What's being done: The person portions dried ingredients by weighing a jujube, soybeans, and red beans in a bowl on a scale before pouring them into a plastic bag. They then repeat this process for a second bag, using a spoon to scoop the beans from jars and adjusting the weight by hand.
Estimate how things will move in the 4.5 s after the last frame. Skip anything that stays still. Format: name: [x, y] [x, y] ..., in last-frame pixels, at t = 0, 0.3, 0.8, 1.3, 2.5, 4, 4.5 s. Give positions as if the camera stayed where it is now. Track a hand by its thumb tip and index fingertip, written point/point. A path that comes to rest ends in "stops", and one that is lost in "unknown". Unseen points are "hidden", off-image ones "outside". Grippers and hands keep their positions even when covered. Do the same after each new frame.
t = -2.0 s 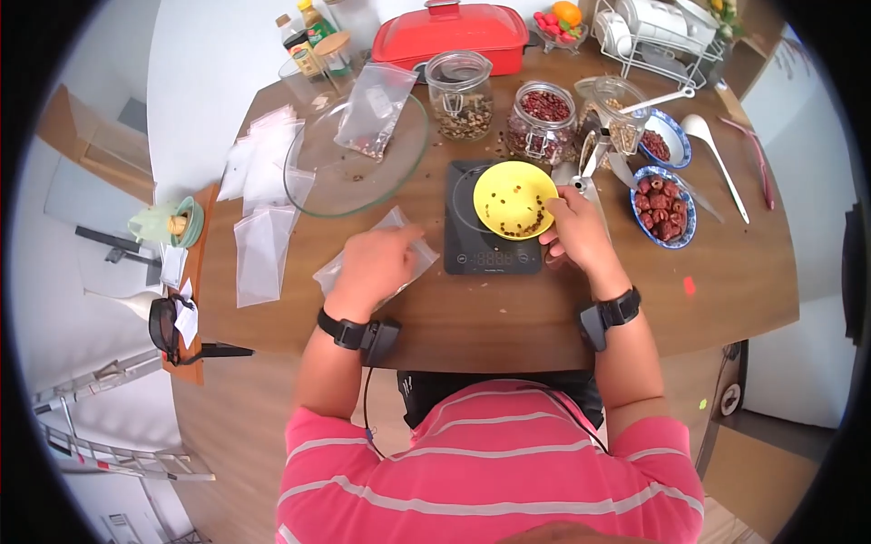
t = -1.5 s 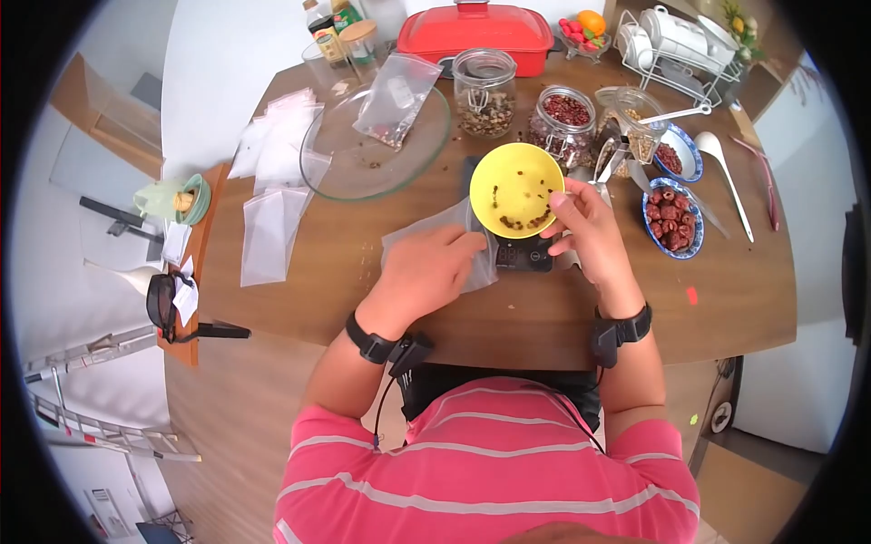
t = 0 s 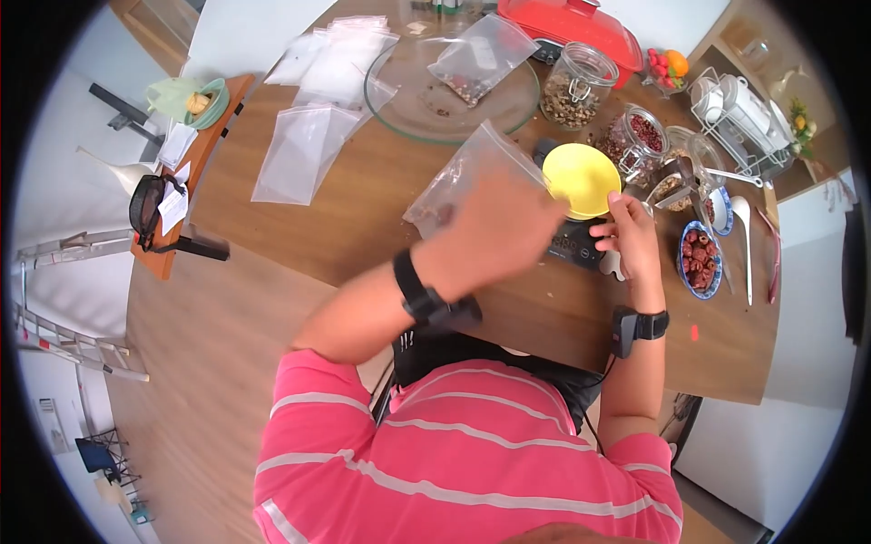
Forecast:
small white long-handled spoon: [729, 174] [729, 174] [729, 174] [726, 174] [601, 67] [606, 73] [608, 69]
left hand: [539, 226]/[545, 216] [490, 262]/[505, 248] [528, 232]/[546, 220] [548, 200]/[557, 196] stops
right hand: [613, 191]/[605, 198] [611, 201]/[606, 205] [692, 264]/[684, 276] [742, 165]/[737, 179] [603, 54]/[609, 66] [612, 56]/[618, 65] [630, 56]/[630, 60]

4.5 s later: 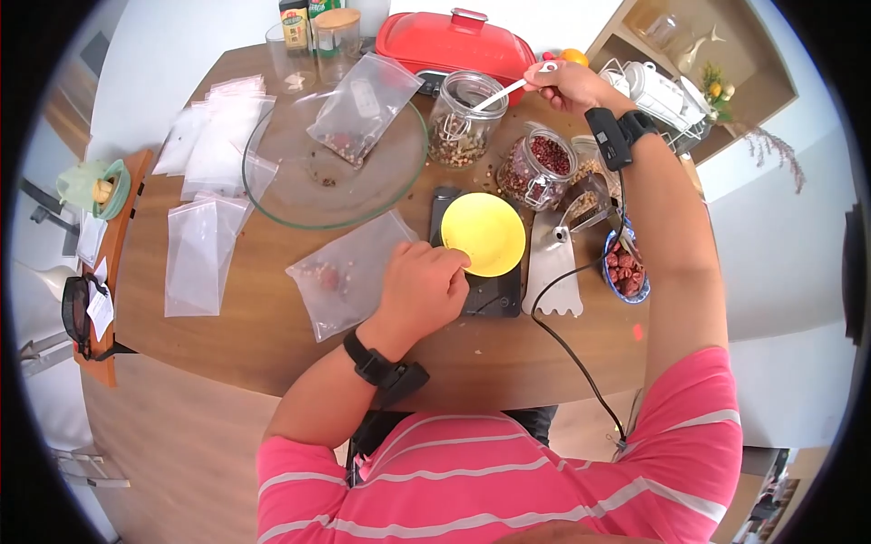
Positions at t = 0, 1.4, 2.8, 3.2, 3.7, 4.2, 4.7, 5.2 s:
yellow bowl: [483, 234] [483, 234] [483, 234] [484, 236] [486, 237] [513, 243] [507, 227] [488, 243]
clear zip bag: [350, 272] [350, 272] [350, 272] [383, 277] [383, 274] [402, 268] [413, 265] [403, 272]
small white long-handled spoon: [501, 94] [547, 180] [655, 192] stops
left hand: [455, 271]/[463, 266] [460, 276]/[468, 269] [410, 250]/[413, 247] [441, 267]/[448, 263] [440, 267]/[454, 260] [443, 263]/[450, 258] [456, 266]/[461, 259] [457, 266]/[463, 256]
right hand: [524, 74]/[525, 78] [576, 148]/[579, 147] [685, 232]/[695, 231] [527, 226]/[535, 216] [519, 241]/[528, 227] [547, 236]/[536, 241] [539, 241]/[544, 219] [481, 301]/[529, 249]

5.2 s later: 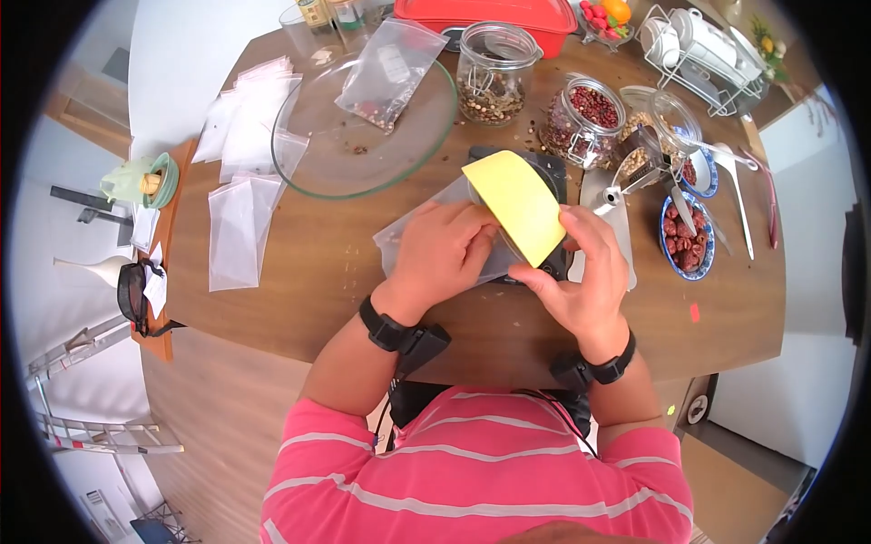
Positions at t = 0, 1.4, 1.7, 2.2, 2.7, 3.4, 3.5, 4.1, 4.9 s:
yellow bowl: [517, 205] [523, 188] stops
clear zip bag: [440, 238] [364, 71] stops
clear zip bag: [248, 228] hidden [256, 205] [242, 217] [248, 213] [307, 211] stops
dried red jujube: hidden hidden hidden hidden hidden hidden hidden [710, 231] [623, 197]
left hand: [487, 231]/[493, 221] [336, 27]/outside [263, 181]/[242, 158] [254, 242]/[245, 244] [234, 246]/[225, 232] [441, 250]/[438, 223] [517, 255]/[522, 239] [604, 361]/[612, 360] [599, 357]/[603, 352]
right hand: [510, 272]/[561, 212] [575, 192]/[570, 198] [586, 194]/[580, 196] [579, 196]/[574, 199] [582, 189]/[573, 201] [593, 220]/[593, 235] [598, 234]/[602, 253] [709, 235]/[712, 220] [617, 205]/[620, 199]

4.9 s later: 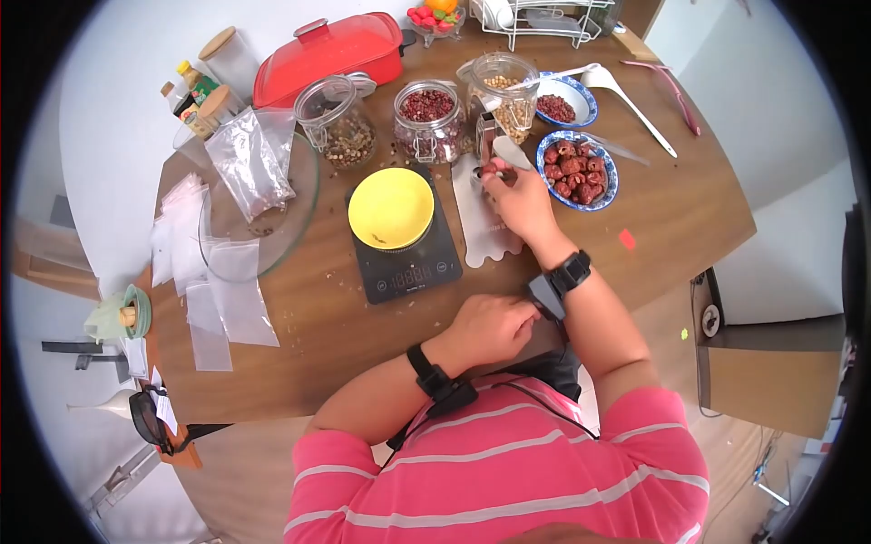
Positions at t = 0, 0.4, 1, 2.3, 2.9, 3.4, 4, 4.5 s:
dried red jujube: [491, 169] [492, 170] [499, 172] [495, 169] [495, 170] [457, 209] [371, 248] [371, 248]
left hand: [526, 323]/[530, 317] [526, 323]/[532, 316] [482, 174]/[489, 144] [479, 203]/[491, 166] [468, 241]/[475, 220] [424, 342]/[427, 336] [424, 348]/[433, 331] [224, 268]/[225, 244]
right hand: [486, 179]/[491, 172] [485, 180]/[489, 173] [488, 179]/[495, 170] [477, 177]/[488, 172] [477, 178]/[486, 171] [455, 220]/[457, 204] [395, 211]/[408, 203] [479, 236]/[491, 234]

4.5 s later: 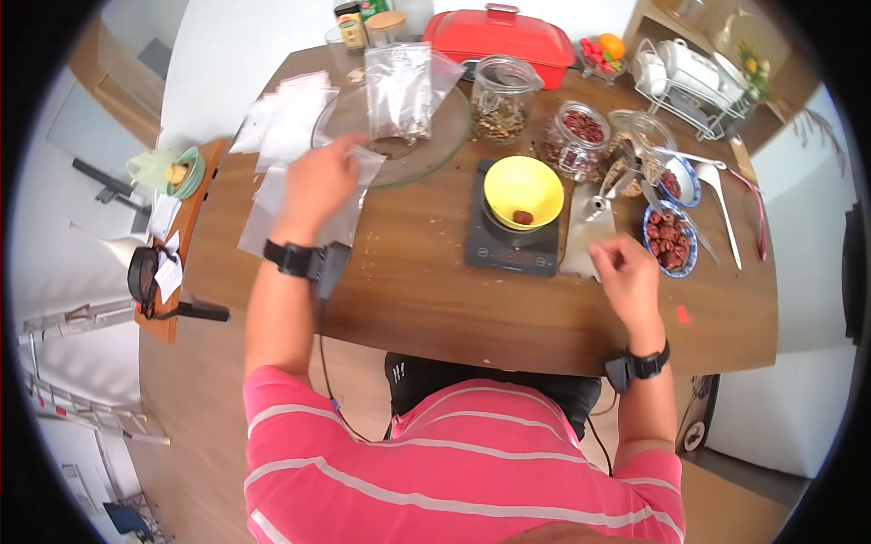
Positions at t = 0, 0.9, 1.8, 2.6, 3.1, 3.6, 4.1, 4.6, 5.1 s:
small white long-handled spoon: [686, 156] [686, 156] [686, 156] [667, 140] [657, 149] [676, 148] [688, 150] [694, 148] [699, 145]
clear zip bag: [342, 203] [440, 244] [364, 251] [375, 255] stops
dried red jujube: [523, 216] [483, 193] hidden [388, 252] stops
left hand: [350, 160]/[360, 140] [435, 226]/[448, 216] [473, 236]/[479, 232] [489, 311]/[496, 310] [490, 310]/[498, 308] [492, 309]/[499, 307] [495, 310]/[501, 306] stops
right hand: [594, 249]/[603, 252] [488, 213]/[486, 203] [723, 180]/[724, 183] [680, 119]/[682, 127] [667, 131]/[668, 138] [693, 135]/[688, 152] [717, 149]/[709, 162] [732, 157]/[725, 162] [737, 150]/[730, 157]

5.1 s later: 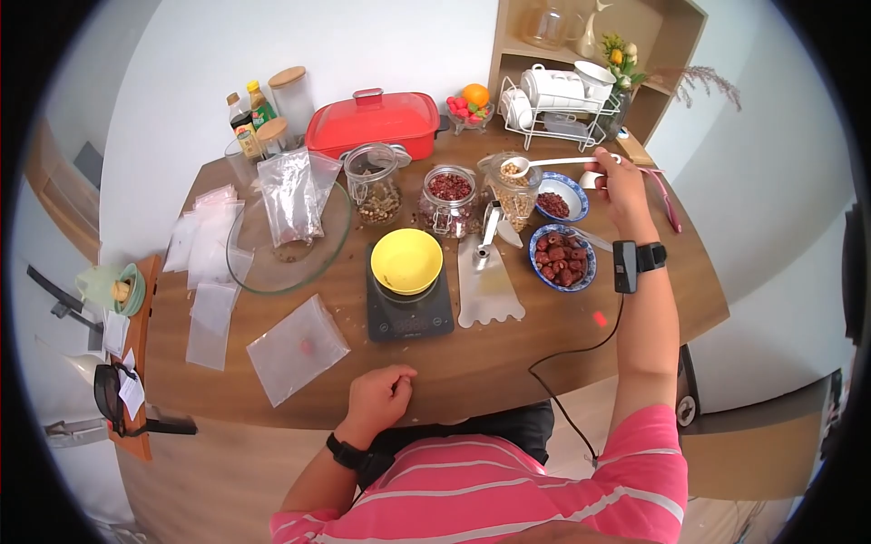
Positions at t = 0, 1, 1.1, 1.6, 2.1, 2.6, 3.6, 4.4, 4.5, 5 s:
yellow bowl: [406, 261] [406, 261] [406, 261] [406, 261] [406, 261] [407, 260] [400, 272] [361, 264] [392, 249] [411, 266]
small white long-handled spoon: [559, 162] [439, 224] [446, 208] [541, 165] [543, 174] stops
clear zip bag: [297, 348] [297, 348] [297, 348] [297, 348] [297, 348] [297, 348] [367, 337] [350, 334] [332, 333] [290, 334]
left hand: [407, 378]/[413, 373] [403, 380]/[409, 374] [403, 380]/[408, 373] [406, 381]/[412, 374] [407, 380]/[413, 374] [404, 383]/[408, 375] [372, 316]/[375, 311] [332, 319]/[335, 313] [304, 325]/[307, 321] [278, 302]/[273, 304]
right hand: [598, 150]/[594, 159] [454, 204]/[459, 209] [466, 193]/[468, 197] [565, 147]/[566, 155] [592, 207]/[599, 204] [425, 258]/[443, 246] [421, 274]/[431, 252] [386, 291]/[397, 238] [418, 253]/[426, 234] [434, 263]/[438, 267]

